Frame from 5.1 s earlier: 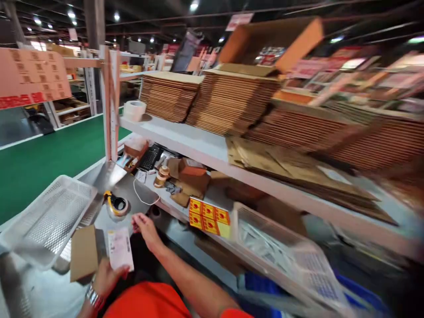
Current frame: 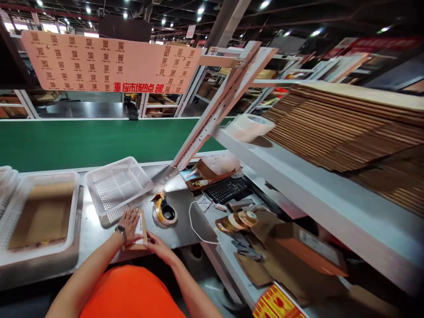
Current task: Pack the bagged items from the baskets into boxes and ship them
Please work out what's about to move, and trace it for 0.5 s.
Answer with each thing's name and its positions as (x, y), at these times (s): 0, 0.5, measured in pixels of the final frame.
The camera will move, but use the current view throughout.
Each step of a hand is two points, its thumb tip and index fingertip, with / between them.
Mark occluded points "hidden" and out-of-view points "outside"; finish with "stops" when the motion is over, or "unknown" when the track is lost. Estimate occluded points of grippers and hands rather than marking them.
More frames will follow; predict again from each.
left hand: (143, 236)/(140, 214) (139, 263)/(148, 247)
right hand: (143, 242)/(141, 234) (152, 240)/(144, 232)

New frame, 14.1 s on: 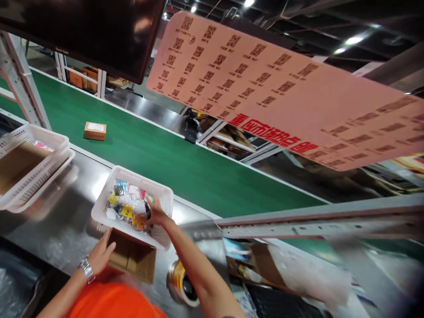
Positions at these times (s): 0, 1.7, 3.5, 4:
bunch of yellow and blue bagged items: (118, 199) (118, 199) (132, 267) (131, 263)

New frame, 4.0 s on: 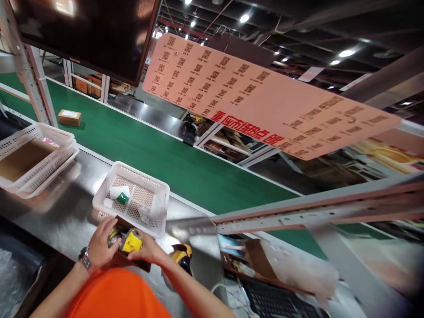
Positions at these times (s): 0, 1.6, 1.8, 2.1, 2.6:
bunch of yellow and blue bagged items: (129, 242) (121, 235) stops
green and white bagged item: (123, 198) hidden (130, 199) (146, 224) hidden
left hand: (117, 237)/(119, 221) (121, 205)/(123, 208) unknown
right hand: (128, 256)/(130, 233) (127, 204)/(122, 203) (133, 205)/(129, 202) (143, 232)/(142, 231) (124, 249)/(121, 238)

